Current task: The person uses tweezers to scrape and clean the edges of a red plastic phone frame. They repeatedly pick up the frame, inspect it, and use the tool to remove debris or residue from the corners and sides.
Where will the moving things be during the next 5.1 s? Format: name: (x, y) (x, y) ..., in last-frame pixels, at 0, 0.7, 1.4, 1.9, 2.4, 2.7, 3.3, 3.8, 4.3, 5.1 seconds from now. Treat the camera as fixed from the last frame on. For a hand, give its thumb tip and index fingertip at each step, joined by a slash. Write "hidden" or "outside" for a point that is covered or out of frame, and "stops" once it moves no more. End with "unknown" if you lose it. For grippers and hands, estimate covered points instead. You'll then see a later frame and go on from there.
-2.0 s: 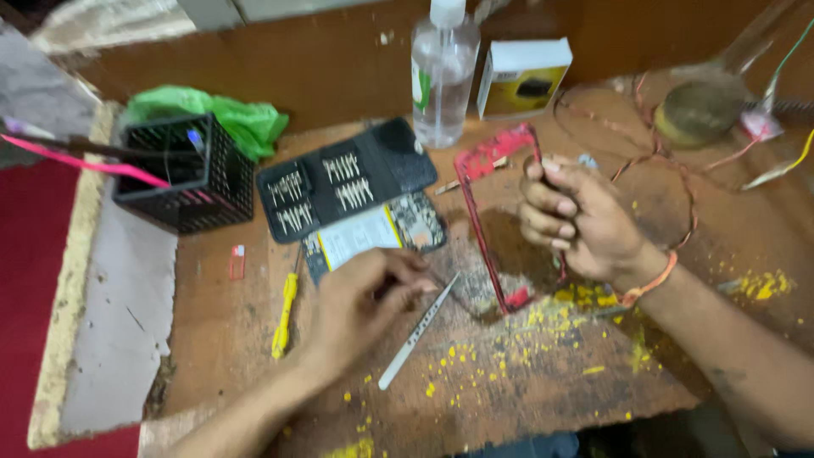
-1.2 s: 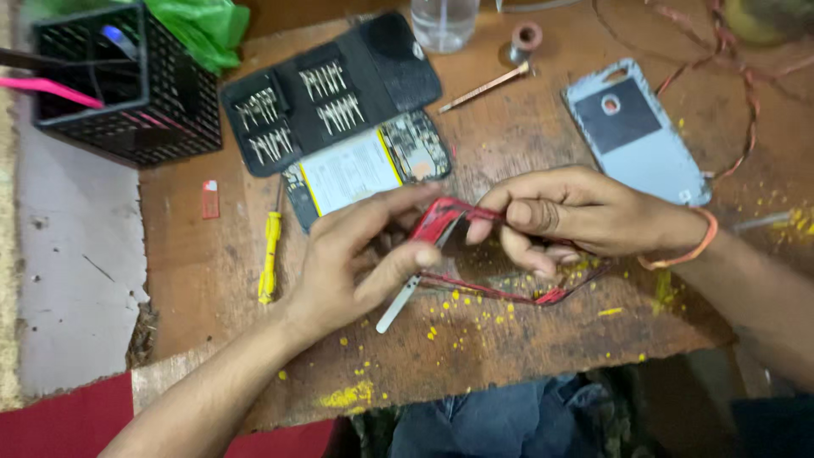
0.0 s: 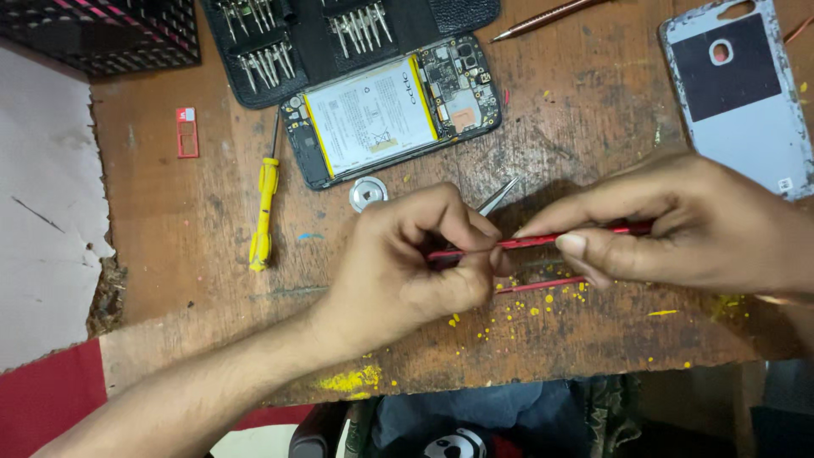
red plastic phone frame: (537, 258) (544, 249) (538, 248) (533, 249) (554, 248) (551, 252) (555, 248) (553, 250) (547, 250) (558, 246)
left hand: (486, 262)/(474, 255) (488, 265)/(495, 251) (482, 254)/(494, 244) (484, 264)/(489, 254) (486, 226)/(514, 234) (476, 214)/(515, 239) (470, 218)/(523, 218) (465, 215)/(521, 220) (463, 205)/(509, 219) (462, 206)/(503, 231)
right hand: (574, 256)/(538, 238) (586, 237)/(553, 224) (580, 235)/(543, 218) (571, 235)/(531, 219) (555, 223)/(529, 198) (545, 229)/(528, 210) (532, 229)/(552, 193) (538, 224)/(570, 190) (567, 234)/(571, 197) (650, 147)/(644, 132)

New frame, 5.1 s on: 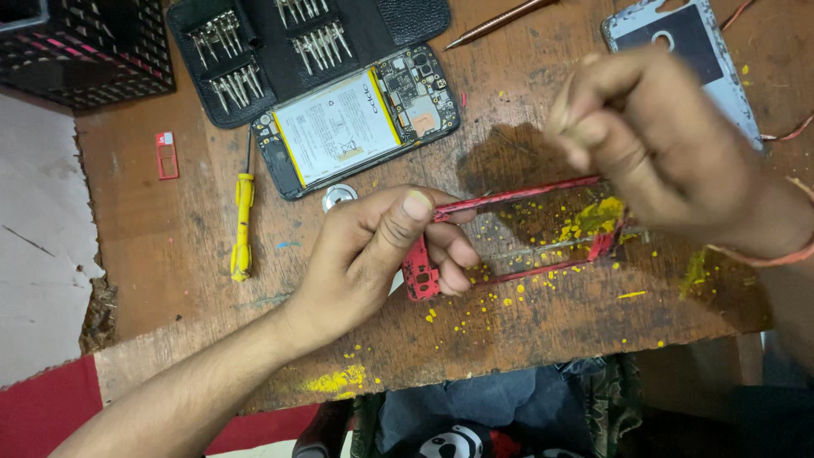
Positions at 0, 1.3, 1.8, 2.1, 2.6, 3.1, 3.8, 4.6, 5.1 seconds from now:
red plastic phone frame: (511, 235) (507, 245) (504, 254) (505, 240) (497, 246) (503, 235) (496, 239) (503, 245) (501, 247)
left hand: (414, 204)/(463, 225) (432, 245)/(457, 236) (441, 256)/(464, 246) (428, 233)/(463, 227) (431, 243)/(455, 240) (422, 239)/(465, 218) (435, 237)/(457, 238) (433, 245)/(452, 236) (435, 247)/(455, 234)
right hand: (581, 136)/(577, 122) (531, 229)/(501, 198) (531, 237)/(497, 207) (533, 219)/(504, 193) (534, 232)/(506, 206) (535, 222)/(504, 194) (532, 235)/(498, 204) (540, 232)/(506, 200) (530, 229)/(496, 200)

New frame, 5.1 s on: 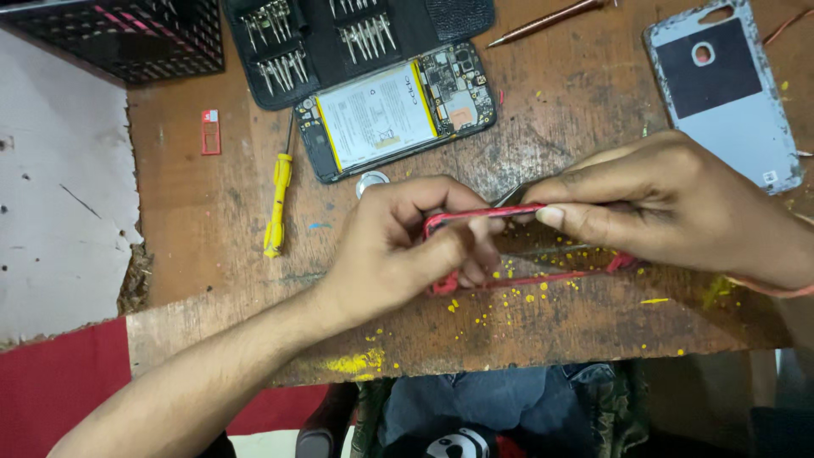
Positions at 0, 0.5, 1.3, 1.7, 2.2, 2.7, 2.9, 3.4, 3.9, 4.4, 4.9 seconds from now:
red plastic phone frame: (532, 242) (525, 240) (526, 234) (520, 238) (532, 221) (536, 225) (543, 221) (548, 229) (531, 226) (537, 187) (528, 203)
left hand: (468, 236)/(487, 225) (467, 235)/(479, 230) (463, 217)/(485, 221) (465, 230)/(477, 231) (462, 212)/(498, 206) (468, 200)/(512, 198) (474, 200)/(517, 202) (466, 200)/(523, 204) (460, 207)/(513, 204) (425, 179)/(476, 175) (454, 192)/(468, 170)
right hand: (561, 226)/(528, 196) (563, 236)/(530, 204) (557, 227)/(528, 198) (552, 244)/(525, 214) (543, 203)/(531, 169) (534, 203)/(522, 183) (519, 207)/(520, 186) (525, 221)/(520, 191) (581, 180)/(590, 179) (634, 148)/(596, 142) (598, 180)/(577, 165)

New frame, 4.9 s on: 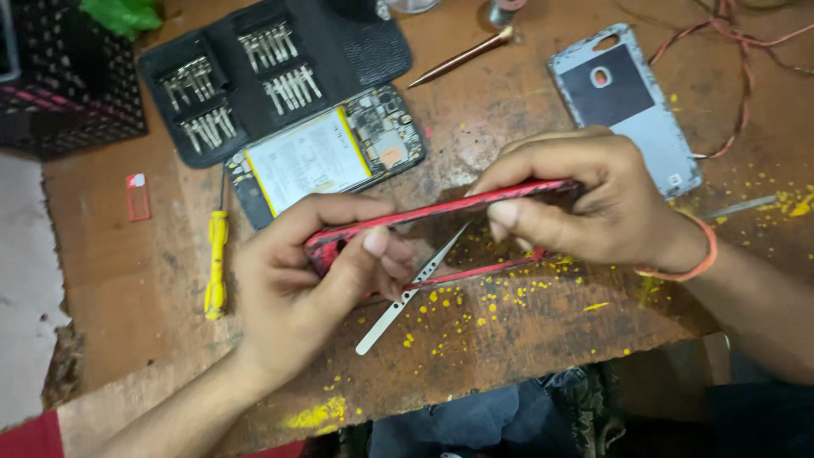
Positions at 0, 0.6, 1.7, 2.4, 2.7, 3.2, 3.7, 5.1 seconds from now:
red plastic phone frame: (443, 237) (424, 218) (403, 220) (404, 219) (409, 221) (409, 226) (405, 222) (411, 223)
left hand: (371, 236)/(385, 212) (347, 220)/(355, 206) (339, 214)/(349, 201) (343, 218)/(355, 204) (358, 218)/(372, 202) (359, 219)/(372, 199) (348, 211)/(362, 193) (351, 216)/(368, 199)
right hand: (501, 208)/(482, 196) (515, 178)/(495, 172) (508, 191)/(489, 189) (511, 192)/(496, 186) (496, 198)/(493, 177) (510, 200)/(491, 170) (506, 190)/(482, 172) (492, 175)/(495, 162)

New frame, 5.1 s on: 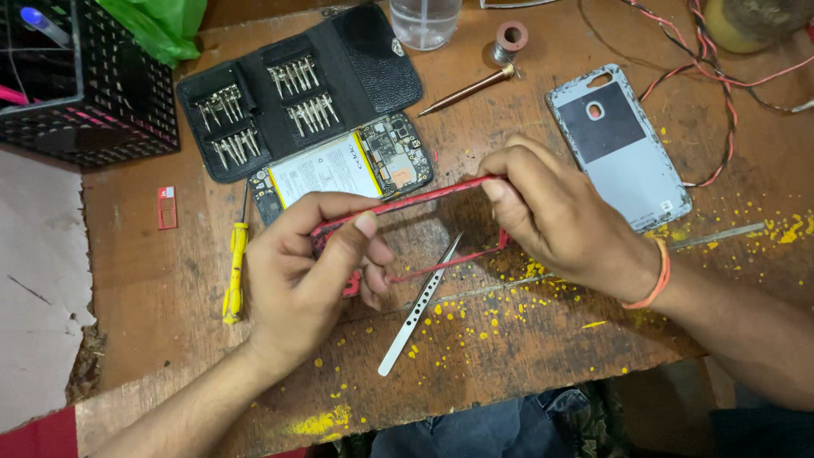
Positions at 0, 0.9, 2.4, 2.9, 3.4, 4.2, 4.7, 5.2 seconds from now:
red plastic phone frame: (413, 233) (414, 235) (413, 229) (409, 234) (409, 248) (416, 255) (427, 252) (430, 244)
left hand: (359, 225)/(375, 212) (365, 230)/(379, 214) (359, 218)/(378, 206) (363, 219)/(373, 200) (372, 248)/(389, 202) (381, 272)/(385, 221) (371, 274)/(389, 213) (364, 260)/(384, 210)
right hand: (485, 190)/(488, 180) (503, 183)/(494, 187) (502, 194)/(490, 165) (495, 203)/(478, 171) (474, 200)/(464, 175) (467, 207)/(472, 197) (479, 200)/(495, 194) (495, 188)/(500, 197)

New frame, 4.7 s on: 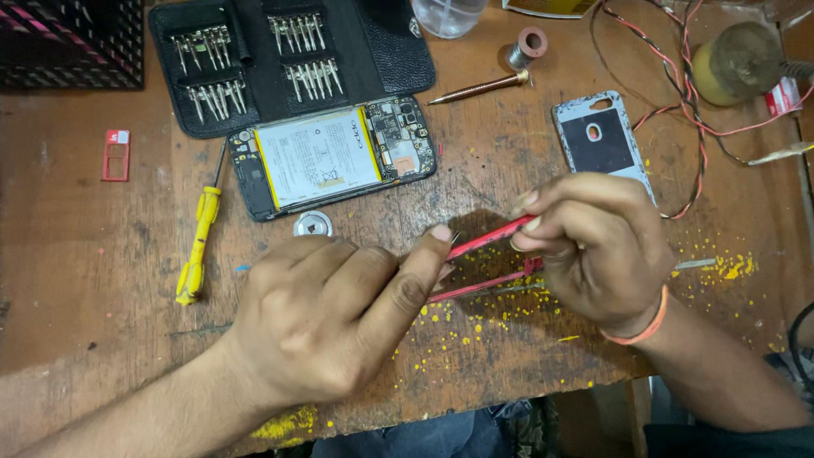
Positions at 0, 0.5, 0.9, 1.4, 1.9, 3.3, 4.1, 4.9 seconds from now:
red plastic phone frame: (464, 267) (472, 261) (475, 253) (463, 272) (467, 270) (435, 257) (378, 288) (491, 254)
left hand: (400, 285)/(441, 223) (398, 269)/(442, 221) (399, 267)/(441, 219) (415, 273)/(427, 233) (409, 271)/(430, 231) (444, 263)/(444, 225) (426, 297)/(423, 252) (430, 266)/(424, 243)
right hand: (514, 217)/(540, 216) (537, 209)/(545, 219) (547, 226)/(551, 225) (524, 238)/(516, 203) (526, 238)/(520, 219) (511, 239)/(481, 225) (495, 286)/(445, 252) (564, 215)/(539, 214)

